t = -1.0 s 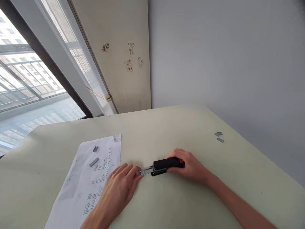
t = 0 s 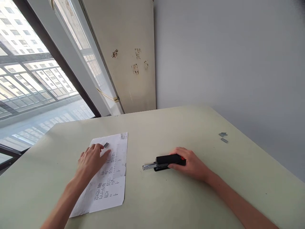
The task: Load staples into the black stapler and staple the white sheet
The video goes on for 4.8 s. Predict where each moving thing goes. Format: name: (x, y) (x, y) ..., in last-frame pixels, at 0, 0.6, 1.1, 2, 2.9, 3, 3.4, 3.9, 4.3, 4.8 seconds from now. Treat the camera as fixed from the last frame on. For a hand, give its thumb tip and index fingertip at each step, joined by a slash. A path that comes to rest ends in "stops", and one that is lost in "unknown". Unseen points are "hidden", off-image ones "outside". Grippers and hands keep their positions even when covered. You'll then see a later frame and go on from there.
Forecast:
black stapler with orange button: (170, 162) (170, 162) (170, 162) (170, 162) (170, 161) (170, 161) (171, 161) (171, 161) (171, 162) (172, 169)
left hand: (109, 149)/(103, 148) (110, 155)/(108, 158) (108, 153)/(102, 154) (109, 159)/(107, 161) (145, 167)/(149, 166) (145, 167)/(149, 166) (145, 168)/(149, 167) (149, 168)/(150, 167) (146, 172)/(145, 174) (161, 183)/(156, 176)
right hand: (169, 165)/(170, 161) (168, 164)/(170, 161) (169, 164)/(171, 161) (169, 164)/(171, 161) (169, 164)/(171, 160) (169, 164)/(171, 160) (169, 164)/(171, 160) (169, 164)/(171, 160) (171, 165)/(170, 160) (172, 173)/(170, 166)

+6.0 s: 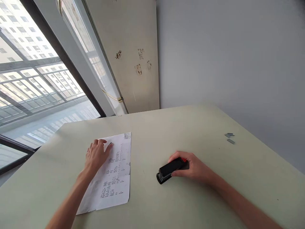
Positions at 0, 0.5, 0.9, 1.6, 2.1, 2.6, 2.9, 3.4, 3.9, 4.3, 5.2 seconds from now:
black stapler with orange button: (173, 170) (171, 169) (171, 168) (172, 166) (173, 158) (174, 159) (174, 158) (173, 156) (169, 158) (167, 159) (166, 160)
white printed sheet of paper: (108, 169) (108, 169) (105, 180) (131, 195) (144, 195) (145, 201) (143, 204) stops
short strip of staples: (117, 135) (120, 129) stops
left hand: (111, 144)/(107, 143) (119, 129)/(118, 130) (118, 137)/(118, 141) (142, 148)/(140, 156) (146, 150)/(147, 151) (149, 153)/(148, 159) (149, 155)/(148, 161) (150, 156)/(148, 162) stops
right hand: (172, 174)/(171, 166) (171, 174)/(171, 166) (171, 173)/(170, 166) (169, 170)/(169, 164) (169, 161)/(170, 156) (170, 162)/(170, 157) (169, 161)/(170, 157) (169, 159)/(171, 154) (159, 140)/(158, 141) (153, 140)/(154, 148) (154, 143)/(154, 148)

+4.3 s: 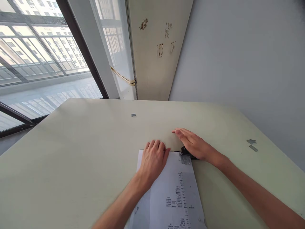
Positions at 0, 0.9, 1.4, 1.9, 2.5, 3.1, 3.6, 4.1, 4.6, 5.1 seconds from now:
black stapler with orange button: (190, 153) (186, 154) (185, 154) (195, 152) (189, 152) (204, 155) (204, 150) (184, 149) (170, 148) (170, 148)
white printed sheet of paper: (167, 198) (167, 199) (167, 199) (167, 197) (165, 199) (187, 218) (272, 204) (245, 185) (222, 147) (225, 147)
left hand: (169, 148)/(165, 153) (168, 149)/(165, 154) (169, 149)/(165, 154) (168, 149)/(165, 154) (168, 149)/(164, 154) (174, 160)/(168, 166) (197, 145)/(198, 138) (183, 149)/(180, 143) (167, 153)/(164, 145) (167, 151)/(159, 152)
right hand: (176, 131)/(172, 139) (174, 134)/(171, 139) (174, 135)/(170, 137) (171, 136)/(170, 133) (181, 130)/(174, 134) (211, 205)/(202, 193) (289, 171)/(275, 178) (234, 190)/(229, 167) (214, 148)/(209, 136) (199, 141)/(189, 136)

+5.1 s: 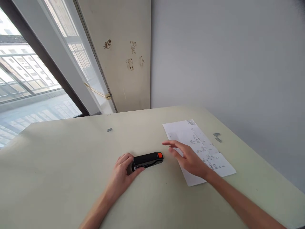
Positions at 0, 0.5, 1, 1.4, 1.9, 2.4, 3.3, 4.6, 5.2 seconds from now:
black stapler with orange button: (147, 161) (147, 159) (147, 159) (147, 160) (142, 174) (150, 159) (148, 150) (153, 152) (139, 151)
long strip of staples: hidden hidden (128, 167) (129, 167) (131, 167) (133, 167) (144, 178) (182, 138) (182, 138)
left hand: (143, 165)/(136, 167) (142, 166)/(139, 158) (115, 146)/(126, 147) (124, 148)/(131, 154) (122, 153)/(128, 150) (124, 155)/(128, 151) (135, 157)/(148, 156) (142, 163)/(139, 149) (134, 156)/(129, 149)
right hand: (169, 149)/(163, 144) (160, 149)/(153, 149) (158, 151)/(151, 151) (150, 164)/(149, 157) (146, 165)/(143, 167) (155, 156)/(151, 151) (144, 182)/(141, 166) (161, 151)/(159, 150) (157, 164)/(153, 147)

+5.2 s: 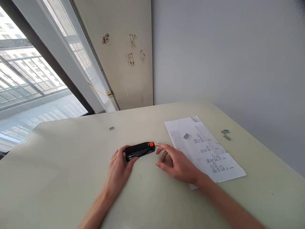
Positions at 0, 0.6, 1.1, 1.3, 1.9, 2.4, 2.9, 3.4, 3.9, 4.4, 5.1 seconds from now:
black stapler with orange button: (140, 151) (107, 133) stops
white printed sheet of paper: (200, 148) (200, 148) (200, 148) (200, 148) (200, 148) (186, 154) (180, 156) (170, 165) (127, 184) (119, 187) (114, 184)
long strip of staples: (186, 136) (186, 136) (185, 136) (184, 136) (183, 135) (173, 140) (175, 137) (197, 131) (198, 131) (195, 135) hidden
left hand: (135, 156)/(130, 148) (107, 138)/(98, 135) (116, 147)/(112, 141) (121, 149)/(121, 149) (121, 149)/(122, 149) (127, 152)/(128, 152) (165, 181)/(169, 162) (157, 171)/(158, 155) (107, 181)/(110, 164) (99, 175)/(99, 166) (89, 147)/(90, 146)
right hand: (158, 164)/(154, 146) (158, 161)/(153, 152) (179, 137)/(176, 138) (174, 140)/(172, 141) (181, 136)/(184, 132) (173, 140)/(175, 137) (174, 138)/(176, 133) (195, 132)/(197, 130) (196, 134)/(196, 129) (191, 134)/(191, 129) (187, 136)/(184, 131)

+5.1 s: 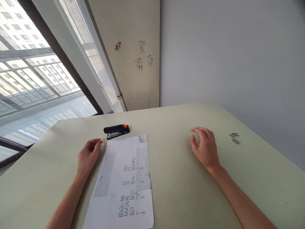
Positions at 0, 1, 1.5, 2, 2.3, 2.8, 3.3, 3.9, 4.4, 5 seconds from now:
black stapler with orange button: (117, 131) (117, 131) (117, 131) (116, 130) (119, 128) (178, 159) (184, 163) (181, 163) stops
left hand: (101, 142)/(101, 141) (105, 146)/(106, 145) (103, 144)/(104, 143) (116, 131)/(113, 127) (119, 129)/(118, 125) (176, 161)/(174, 156) (179, 170)/(176, 155) (155, 173)/(157, 166) (172, 166)/(169, 167) (155, 169)/(156, 161)
right hand: (193, 136)/(190, 131) (181, 141)/(178, 138) (185, 139)/(189, 133) (187, 138)/(193, 132) (182, 141)/(184, 134) (188, 139)/(183, 140) (188, 141)/(185, 147) (189, 145)/(181, 144) (180, 166)/(179, 159) (181, 166)/(180, 160)

